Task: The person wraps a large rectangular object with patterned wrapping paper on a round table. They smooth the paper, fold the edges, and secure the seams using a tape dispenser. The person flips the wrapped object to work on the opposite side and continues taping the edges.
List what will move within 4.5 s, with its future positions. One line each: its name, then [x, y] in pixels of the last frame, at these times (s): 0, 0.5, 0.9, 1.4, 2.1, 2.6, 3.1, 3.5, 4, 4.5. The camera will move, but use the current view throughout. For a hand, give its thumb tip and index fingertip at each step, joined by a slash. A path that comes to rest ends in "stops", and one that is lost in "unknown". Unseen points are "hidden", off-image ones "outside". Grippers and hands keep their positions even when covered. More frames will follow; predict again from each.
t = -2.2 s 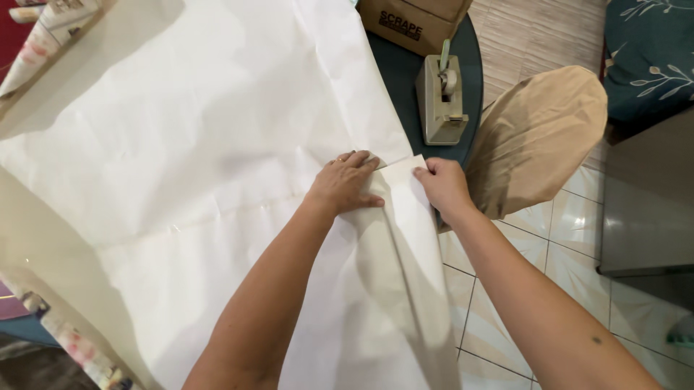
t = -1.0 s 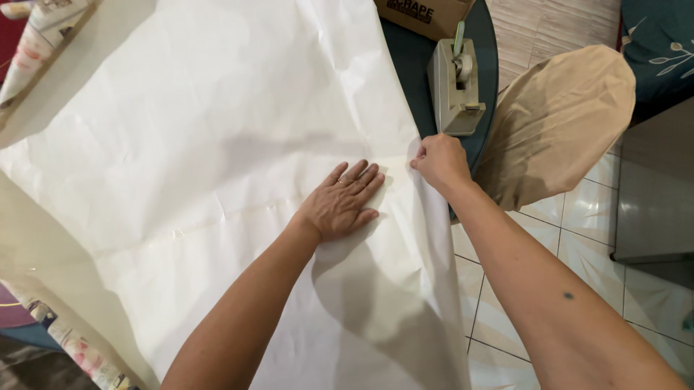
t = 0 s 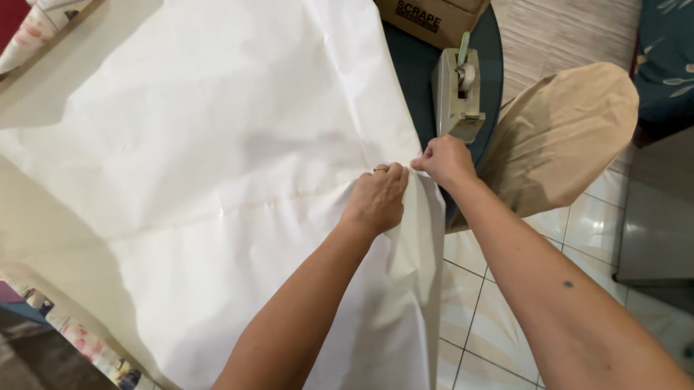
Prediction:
piece of clear tape: hidden hidden hidden hidden [453, 132] [403, 150] [398, 152] [398, 156] [397, 159] hidden
left hand: [392, 196]/[395, 181] [396, 192]/[402, 172] [394, 193]/[403, 169] [396, 191]/[405, 165] [387, 196]/[401, 169] [393, 192]/[405, 164] [388, 178]/[387, 145] [389, 172]/[384, 167] [391, 170]/[388, 169] [392, 178]/[387, 168]
right hand: [413, 166]/[429, 163] [424, 152]/[420, 151] [465, 113]/[466, 115] [472, 107]/[472, 112] [448, 140]/[456, 136] [405, 150]/[409, 157] [405, 159]/[406, 164] [402, 159]/[409, 165] [401, 161]/[407, 167] [400, 166]/[406, 164]

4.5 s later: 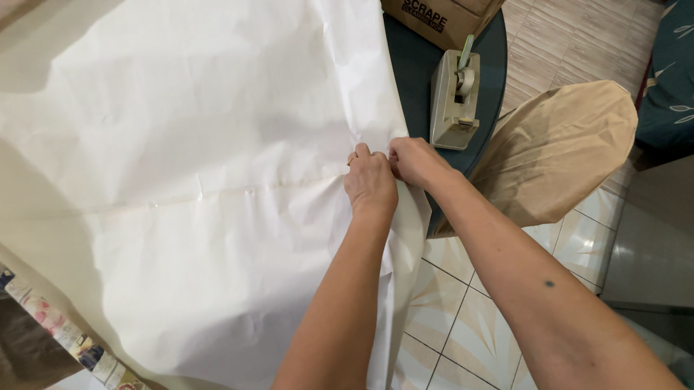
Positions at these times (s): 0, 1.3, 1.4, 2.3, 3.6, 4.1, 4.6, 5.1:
piece of clear tape: hidden hidden [459, 111] [448, 148] [365, 159] [363, 173] stops
left hand: [382, 178]/[378, 167] [427, 156]/[425, 146] [436, 154]/[437, 133] [442, 133]/[443, 122] [356, 166]/[343, 176] [353, 175]/[343, 178] [349, 176]/[343, 178] [353, 181]/[332, 166]
right hand: [391, 166]/[397, 165] [464, 117]/[463, 121] [463, 117]/[463, 120] [442, 151]/[440, 149] [373, 167]/[374, 171] [369, 169]/[376, 172] [368, 175]/[378, 172] [373, 178]/[393, 169]

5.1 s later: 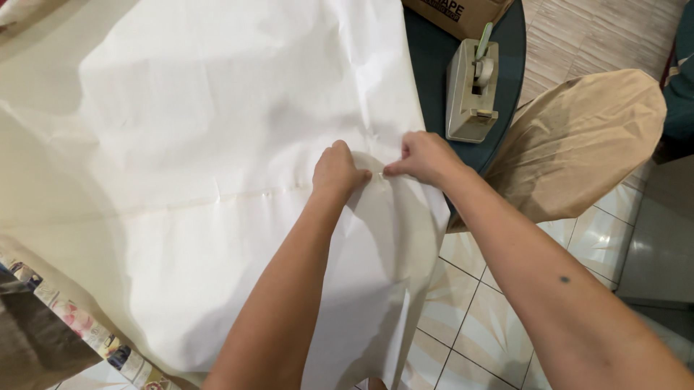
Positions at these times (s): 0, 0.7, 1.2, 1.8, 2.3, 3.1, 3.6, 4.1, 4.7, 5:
piece of clear tape: hidden hidden [483, 102] [468, 137] [463, 135] [423, 160] [420, 159] [418, 162] hidden hidden
left hand: [368, 177]/[346, 161] [389, 178]/[392, 174] [401, 182]/[413, 174] [410, 178]/[428, 166] [404, 181]/[424, 156] [410, 186]/[419, 155] [409, 184]/[414, 162] [406, 182]/[410, 169] [409, 176]/[422, 162] [409, 193]/[412, 168]
right hand: [389, 174]/[410, 165] [490, 101]/[496, 105] [486, 107]/[486, 109] [466, 141]/[464, 145] [461, 138]/[458, 141] [428, 164]/[427, 166] [427, 164]/[426, 163] [422, 168]/[449, 157] [428, 156]/[436, 151] [434, 153]/[436, 152]

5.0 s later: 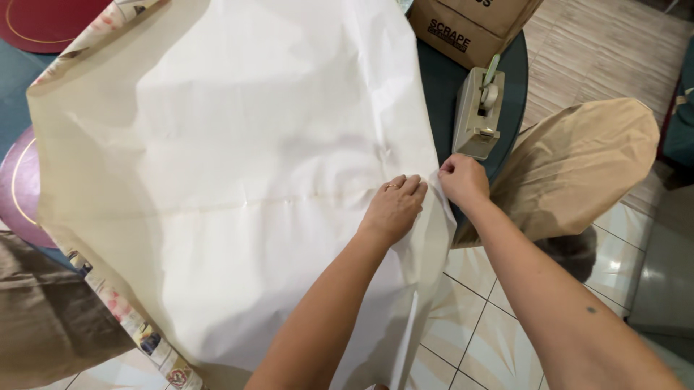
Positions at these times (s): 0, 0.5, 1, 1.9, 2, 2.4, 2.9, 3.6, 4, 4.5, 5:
piece of clear tape: hidden hidden hidden hidden hidden hidden hidden hidden hidden [489, 120] [478, 150]
right hand: [441, 173]/[443, 172] [439, 174]/[444, 174] [438, 176]/[442, 170] [438, 179]/[443, 176] [439, 177]/[443, 175] [451, 172]/[454, 175] [443, 181]/[452, 178] [448, 173]/[449, 174] [498, 122]/[496, 127] [492, 125]/[495, 125] [472, 156]/[474, 157]

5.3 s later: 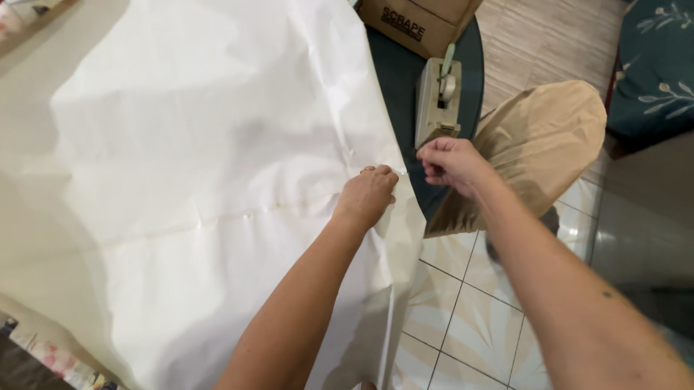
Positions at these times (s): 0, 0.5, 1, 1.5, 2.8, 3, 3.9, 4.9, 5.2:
patterned wrapping paper sheet with white back: [204, 219] [206, 219] [209, 213] [209, 214] [227, 216] [214, 221] [228, 227] [216, 126] [225, 101]
piece of clear tape: [419, 153] [403, 166] [407, 168] [413, 174] hidden hidden hidden hidden hidden
left hand: [391, 200]/[392, 186] [393, 195]/[394, 183] [391, 195]/[399, 173] [397, 162]/[404, 161] [254, 239]/[247, 204] [255, 239]/[247, 205] [33, 275]/outside outside outside
right hand: [424, 152]/[424, 155] [405, 169]/[410, 164] [405, 171]/[423, 159] [408, 186]/[423, 185] [402, 164]/[416, 138] [322, 204]/[315, 174] [380, 182]/[411, 152] [422, 72]/[426, 71] [406, 51]/[411, 44]

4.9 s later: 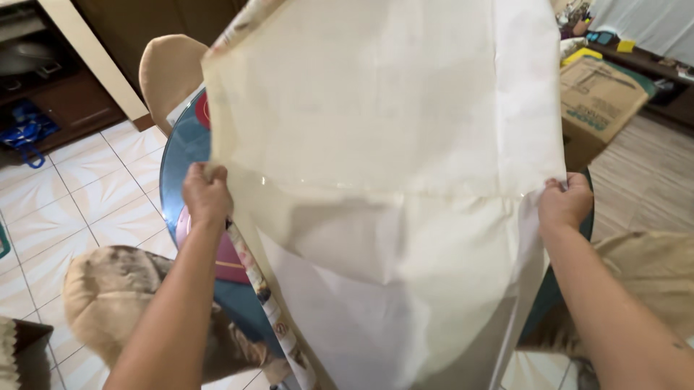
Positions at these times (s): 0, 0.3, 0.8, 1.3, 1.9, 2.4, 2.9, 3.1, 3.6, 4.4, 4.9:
patterned wrapping paper sheet with white back: [385, 193] [386, 175] [390, 183] [401, 182] [428, 188] [415, 183] [188, 151] [106, 150] [255, 203] [324, 240] [325, 239]
left hand: [225, 169]/[216, 165] [243, 164]/[235, 160] [256, 171]/[246, 164] [269, 157]/[274, 155] [316, 150]/[315, 134] [305, 126]/[315, 118] outside outside [409, 199]/[402, 156] [393, 270]/[383, 237] [402, 276]/[387, 236]
right hand: [551, 178]/[554, 178] [533, 159]/[538, 155] [436, 193]/[441, 171] [334, 166]/[335, 163] [354, 125]/[343, 129] [315, 90]/[311, 93] outside outside [449, 143]/[436, 133] [469, 257]/[451, 250] [479, 309]/[470, 300]

